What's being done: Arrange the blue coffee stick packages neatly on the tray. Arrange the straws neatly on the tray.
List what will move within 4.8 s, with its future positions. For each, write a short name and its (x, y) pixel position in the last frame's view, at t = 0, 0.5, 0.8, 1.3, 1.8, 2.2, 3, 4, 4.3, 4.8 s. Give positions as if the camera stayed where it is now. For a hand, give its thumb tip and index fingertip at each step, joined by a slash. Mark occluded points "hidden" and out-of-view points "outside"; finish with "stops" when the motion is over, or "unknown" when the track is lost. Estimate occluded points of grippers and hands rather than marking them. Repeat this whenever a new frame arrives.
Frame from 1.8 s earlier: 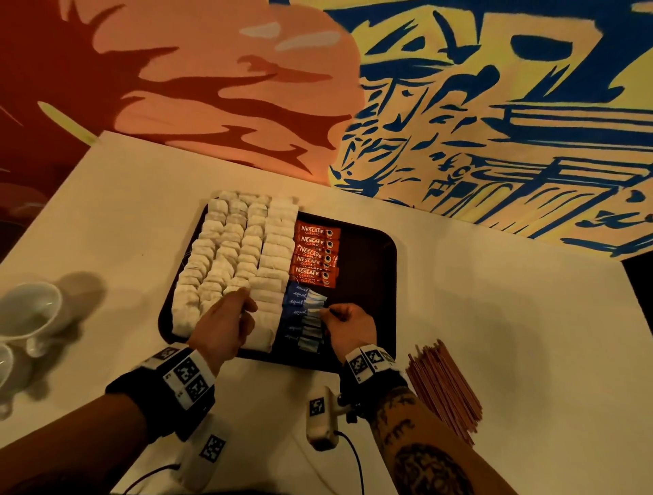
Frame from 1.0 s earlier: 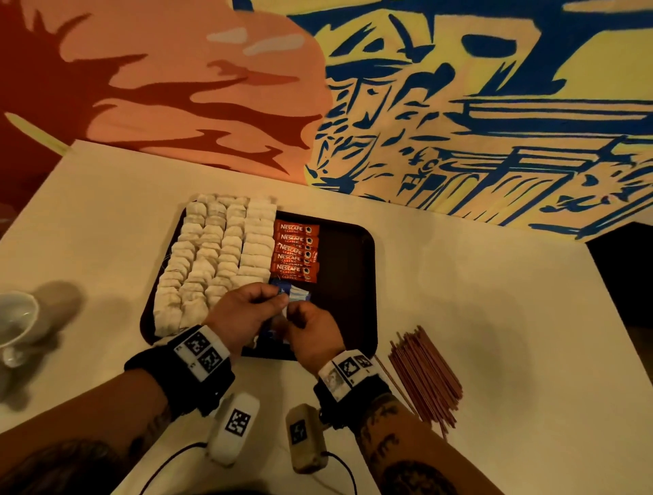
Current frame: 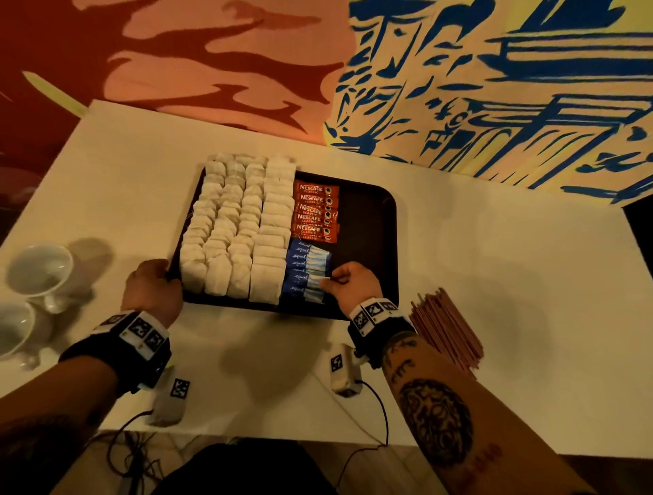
first bunch of red straws: (448, 330) (448, 330) (452, 333) (436, 324) (446, 300) (449, 275) (329, 286) (375, 231) (372, 233) (367, 235)
left hand: (173, 282)/(163, 266) (175, 287)/(170, 269) (175, 296)/(164, 279) (285, 325)/(297, 306) (317, 313)/(339, 304) (362, 281)/(384, 306) (319, 303)/(348, 302) (173, 244)/(155, 256) (180, 251)/(162, 247) (178, 253)/(161, 251)
right hand: (320, 280)/(334, 276) (344, 275)/(349, 278) (406, 313)/(434, 295) (422, 319)/(437, 306) (451, 304)/(451, 298) (440, 248)/(437, 249) (291, 291)/(321, 267) (370, 235)/(380, 231) (363, 235)/(387, 230) (358, 245)/(379, 233)

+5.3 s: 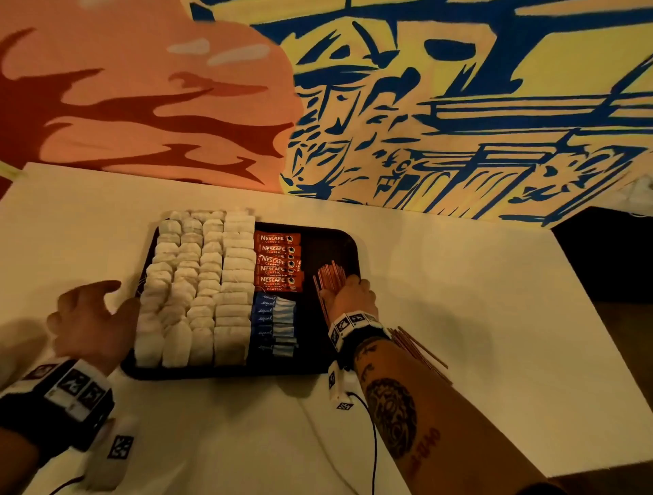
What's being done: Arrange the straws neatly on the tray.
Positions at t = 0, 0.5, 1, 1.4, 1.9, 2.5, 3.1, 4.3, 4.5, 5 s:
second bunch of red straws: (416, 350) (400, 349) (382, 350) (404, 329) (386, 294) (350, 319) (351, 276) (335, 279) (341, 287) (356, 304)
third bunch of red straws: hidden hidden hidden (442, 393) (442, 393) (442, 393) hidden hidden hidden (401, 368)
left hand: (138, 298)/(120, 291) (298, 386)/(309, 390) (320, 392)/(329, 389) (333, 371)/(345, 370) (377, 317)/(405, 331) (351, 343)/(369, 357) (145, 305)/(143, 305) (127, 309)/(126, 310) (111, 310)/(111, 317) (302, 352)/(310, 345)
right hand: (325, 289)/(353, 280) (386, 370)/(429, 336) (405, 367)/(403, 354) (420, 342)/(421, 344) (425, 311)/(406, 303) (357, 334)/(355, 317) (350, 269)/(357, 269) (319, 293)/(352, 271) (343, 284)/(362, 273) (394, 388)/(418, 359)

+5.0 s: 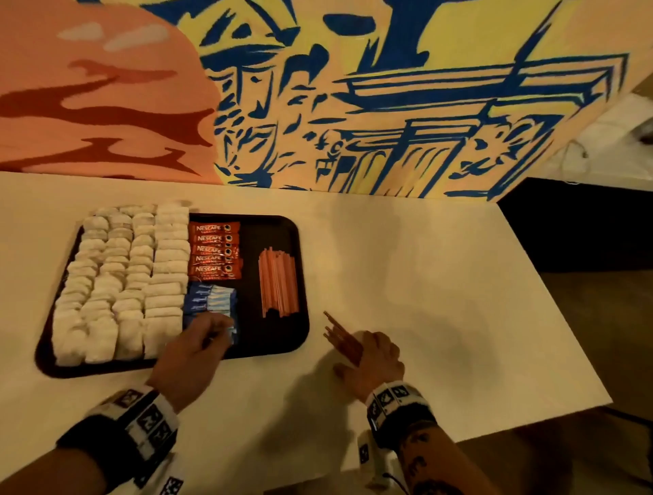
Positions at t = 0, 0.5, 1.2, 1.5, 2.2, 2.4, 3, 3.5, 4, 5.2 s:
third bunch of red straws: (349, 345) (340, 344) (317, 332) (304, 323) (320, 330) (313, 329) (279, 335) (276, 336) (281, 340) (282, 294)
pair of red straws: hidden hidden hidden hidden hidden (351, 362) (334, 344) (333, 341) (332, 343) hidden
left hand: (228, 333)/(235, 326) (292, 361)/(297, 354) (329, 325)/(339, 332) (317, 314)/(331, 316) (333, 317)/(341, 324) (326, 321)/(336, 330) (287, 318)/(297, 325) (282, 314)/(292, 322) (288, 322)/(298, 330) (284, 297)/(291, 282)
right hand: (336, 364)/(362, 334) (356, 357)/(354, 349) (317, 350)/(314, 318) (308, 353)/(313, 315) (336, 285)/(332, 265) (339, 293)/(343, 271) (337, 358)/(344, 357) (345, 354)/(344, 355) (337, 362)/(338, 353) (305, 288)/(259, 298)

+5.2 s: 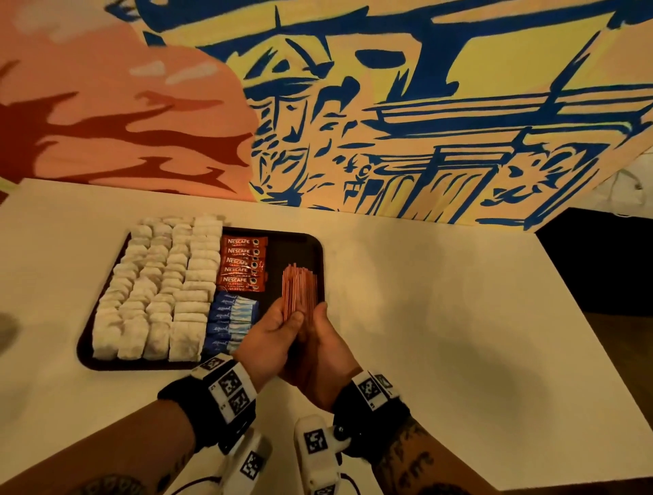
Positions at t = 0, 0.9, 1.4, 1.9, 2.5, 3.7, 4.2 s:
black serving tray: (206, 296) (206, 296) (206, 296) (206, 296) (206, 296) (221, 304) (200, 307)
third bunch of red straws: (299, 308) (316, 282) (306, 295) (305, 297) (305, 297) (257, 250) (257, 250)
left hand: (300, 312)/(309, 297) (286, 296)/(287, 293) (293, 311)/(285, 291) (309, 342)/(288, 286) (317, 339)/(285, 268) (93, 322)/(89, 308) (54, 363)/(60, 351)
right hand: (321, 304)/(277, 311) (316, 268)/(316, 271) (314, 278)/(318, 278) (317, 303)/(323, 292) (299, 273)/(287, 253) (323, 328)/(318, 321) (295, 335)/(303, 319)

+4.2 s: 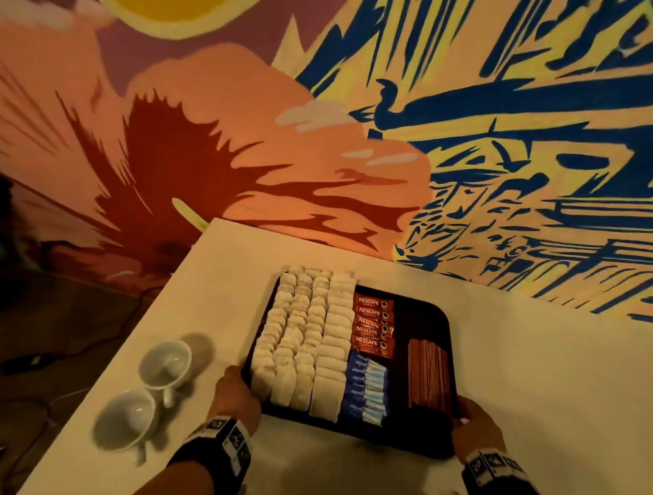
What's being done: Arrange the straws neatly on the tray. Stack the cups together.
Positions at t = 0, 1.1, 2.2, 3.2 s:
black serving tray: (352, 361) (324, 302) (336, 286) (336, 286)
white cup: (165, 365) (165, 365) (165, 365) (200, 279)
white cup: (126, 421) (126, 421) (126, 421) (162, 319)
left hand: (245, 392)/(244, 380) (236, 325)/(227, 315) (112, 318)/(113, 317) (177, 333)/(148, 296)
right hand: (449, 413)/(451, 396) (422, 350)/(412, 331) (275, 331)/(274, 317) (199, 293)/(196, 260)

